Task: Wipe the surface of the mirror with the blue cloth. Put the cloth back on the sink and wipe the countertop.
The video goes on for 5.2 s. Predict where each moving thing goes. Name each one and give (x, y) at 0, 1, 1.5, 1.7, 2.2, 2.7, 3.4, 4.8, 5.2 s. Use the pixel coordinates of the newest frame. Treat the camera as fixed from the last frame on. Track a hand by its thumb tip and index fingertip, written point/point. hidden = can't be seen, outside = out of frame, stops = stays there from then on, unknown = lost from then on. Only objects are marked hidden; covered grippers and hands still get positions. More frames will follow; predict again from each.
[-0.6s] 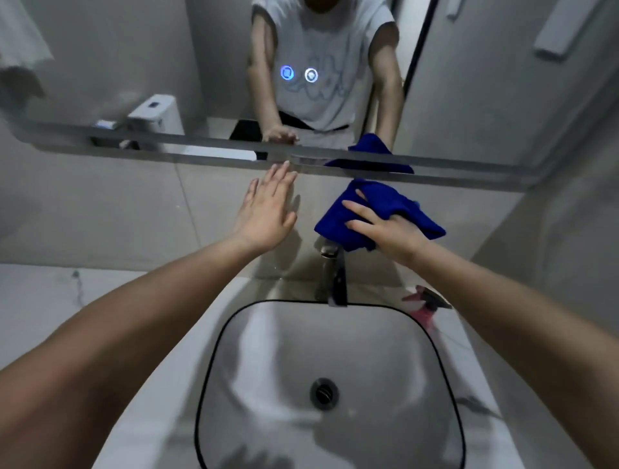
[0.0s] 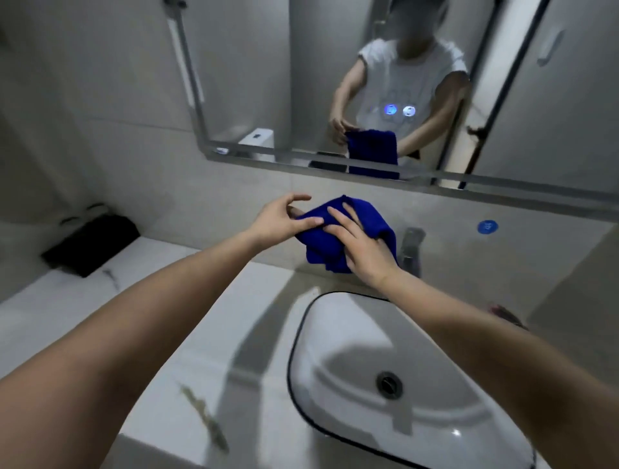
blue cloth: (346, 232) (136, 390) (172, 358) (183, 355) (193, 363) (141, 394) (164, 378) (216, 331) (237, 300)
left hand: (324, 220)/(311, 198) (131, 365)/(130, 316) (169, 335)/(173, 331) (166, 356)/(176, 334) (147, 313)/(151, 311) (136, 368)/(162, 358) (159, 336)/(166, 328) (187, 364)/(213, 315) (211, 325)/(235, 285)
right hand: (344, 248)/(327, 225) (143, 381)/(149, 336) (170, 339)/(176, 328) (181, 333)/(191, 325) (192, 331)/(208, 340) (151, 345)/(158, 354) (200, 346)/(214, 357) (201, 356)/(230, 319) (225, 320)/(250, 290)

